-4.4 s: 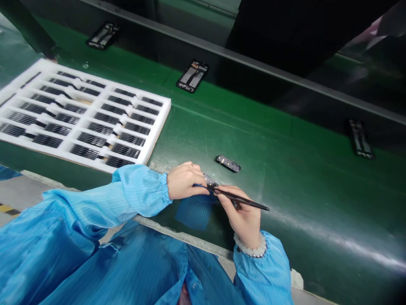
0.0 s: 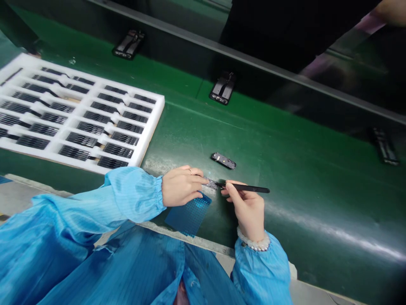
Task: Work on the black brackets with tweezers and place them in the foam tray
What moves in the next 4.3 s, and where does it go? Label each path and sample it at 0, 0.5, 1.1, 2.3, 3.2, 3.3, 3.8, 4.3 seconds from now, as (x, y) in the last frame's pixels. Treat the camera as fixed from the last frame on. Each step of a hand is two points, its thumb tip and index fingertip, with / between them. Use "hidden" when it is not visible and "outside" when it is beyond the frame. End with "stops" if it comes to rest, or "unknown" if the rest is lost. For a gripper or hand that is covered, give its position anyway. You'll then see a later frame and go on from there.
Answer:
black tweezers: (243, 187) (243, 188) (238, 198) (221, 187) (259, 185) (256, 182) (237, 169) (239, 170)
blue sticker sheet: (189, 213) (189, 213) (188, 213) (189, 209) (194, 207) stops
black bracket: (212, 184) (212, 184) (212, 184) (208, 180) (224, 162) (226, 159) (229, 163) (226, 143)
left hand: (205, 194)/(199, 192) (204, 194)/(199, 192) (204, 194)/(199, 192) (204, 194)/(199, 188) (220, 157)/(221, 157) (223, 154)/(222, 153) (222, 163)/(228, 148) (224, 149)/(224, 144)
right hand: (226, 183)/(225, 182) (226, 184)/(224, 183) (223, 193)/(222, 187) (212, 186)/(211, 175) (241, 176)/(251, 167) (244, 175)/(253, 166) (227, 170)/(232, 161) (228, 169)/(234, 160)

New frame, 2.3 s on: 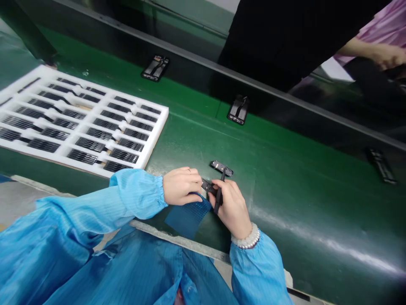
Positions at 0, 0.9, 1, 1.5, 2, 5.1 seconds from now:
black tweezers: (219, 193) (255, 193) (252, 189) (234, 177) (237, 178) (244, 181)
black bracket: (207, 186) (222, 169) (223, 166) (226, 170) (223, 151) hidden
left hand: (203, 200)/(199, 194) (219, 165)/(220, 165) (221, 162)/(220, 161) (220, 171)/(225, 157) (222, 157)/(222, 153) (92, 104)/(104, 103)
right hand: (211, 192)/(210, 182) (238, 183)/(247, 175) (241, 182)/(249, 174) (225, 178)/(229, 169) (226, 176)/(231, 168) (230, 179)/(238, 171)

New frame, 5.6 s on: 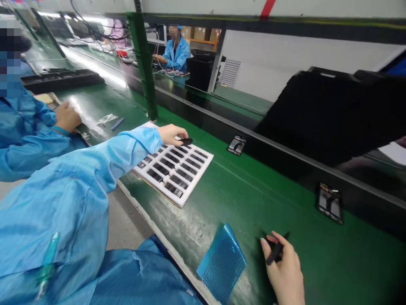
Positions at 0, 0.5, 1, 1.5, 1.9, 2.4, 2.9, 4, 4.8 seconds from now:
black tweezers: (278, 248) (274, 249) (274, 247) (278, 251) (305, 271) (272, 272) (290, 277) (276, 274) (286, 251)
blue sticker sheet: (222, 263) (222, 263) (222, 263) (222, 263) (220, 266) (230, 264) (225, 263) (221, 261) (221, 255)
black bracket: (185, 141) (242, 219) (233, 221) (246, 227) (246, 227) (246, 227) (246, 227) (246, 227) (250, 233)
small stack of black brackets: (185, 142) (248, 224) (239, 227) (252, 231) stops
left hand: (181, 144)/(187, 141) (236, 218)/(243, 215) (226, 218)/(235, 218) (234, 214)/(242, 209) (230, 255)/(235, 245) (237, 251)/(241, 248) (237, 247)/(240, 247) (238, 249)/(233, 247) (238, 243)/(232, 240)
right hand: (261, 240)/(270, 234) (262, 241)/(266, 232) (261, 240)/(266, 231) (268, 243)/(271, 233) (292, 254)/(297, 240) (258, 260)/(259, 246) (272, 263)/(270, 252) (250, 260)/(248, 252) (269, 238)/(267, 237)

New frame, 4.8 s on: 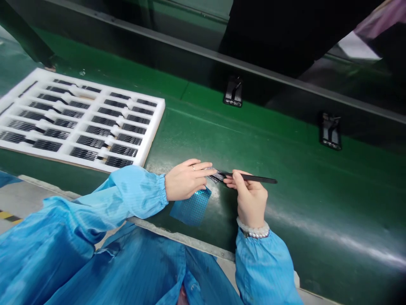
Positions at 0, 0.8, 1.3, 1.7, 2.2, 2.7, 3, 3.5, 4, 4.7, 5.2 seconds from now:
black tweezers: (249, 177) (249, 178) (247, 186) (244, 187) (226, 179) (241, 182) (246, 180) (247, 200) (248, 199) (242, 200) (238, 199)
blue sticker sheet: (192, 205) (191, 205) (191, 205) (191, 205) (191, 201) (191, 201) (191, 201) (190, 204) (200, 204) (197, 208) (194, 210)
black bracket: (216, 175) (216, 175) (216, 175) (216, 174) (212, 172) (226, 172) stops
left hand: (208, 186)/(203, 186) (207, 186)/(203, 186) (206, 186)/(204, 186) (206, 186)/(204, 186) (205, 179)/(203, 177) (205, 182)/(203, 180) (204, 184)/(202, 182) (206, 188)/(204, 183) (207, 189)/(207, 186) (205, 188)/(204, 190) (203, 190)/(199, 193)
right hand: (234, 172)/(233, 171) (234, 172)/(234, 172) (229, 180)/(229, 176) (230, 183)/(230, 177) (215, 178)/(214, 170) (227, 177)/(232, 169) (238, 174)/(241, 165) (228, 192)/(229, 183) (227, 192)/(228, 185) (219, 197)/(219, 188) (216, 196)/(215, 190)

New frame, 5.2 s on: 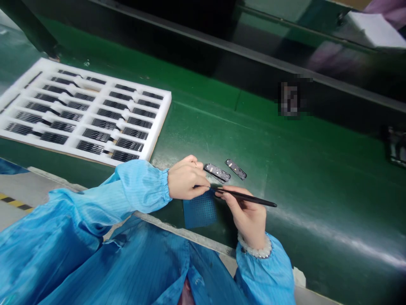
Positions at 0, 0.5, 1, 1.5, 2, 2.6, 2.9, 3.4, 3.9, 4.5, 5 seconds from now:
black tweezers: (247, 197) (244, 197) (247, 198) (244, 197) (244, 196) (243, 196) (243, 197) (244, 197) (259, 191) (255, 190) (254, 190)
blue sticker sheet: (200, 207) (199, 208) (199, 208) (198, 208) (198, 208) (197, 208) (197, 208) (196, 208) (195, 207) (192, 210) (192, 210)
right hand: (223, 193)/(222, 187) (222, 193)/(220, 188) (224, 193)/(221, 188) (222, 193)/(219, 189) (222, 193)/(219, 188) (221, 193)/(218, 189) (221, 194)/(218, 189) (221, 193)/(219, 189) (236, 184)/(236, 179) stops

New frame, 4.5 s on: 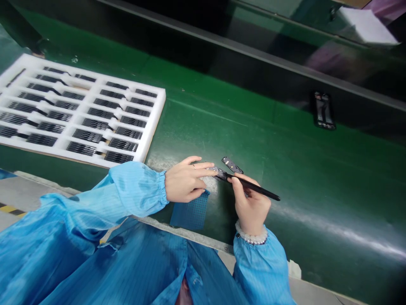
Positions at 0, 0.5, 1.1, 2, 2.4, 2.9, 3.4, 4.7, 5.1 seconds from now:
black tweezers: (252, 186) (250, 187) (254, 188) (254, 183) (254, 182) (254, 182) (250, 188) (243, 196) (243, 196)
right hand: (234, 180)/(233, 175) (234, 180)/(233, 174) (234, 181)/(235, 176) (234, 176)/(234, 173) (236, 175)/(235, 173) (235, 176)/(234, 173) (231, 180)/(231, 176) (227, 185)/(227, 178) (228, 186)/(228, 179)

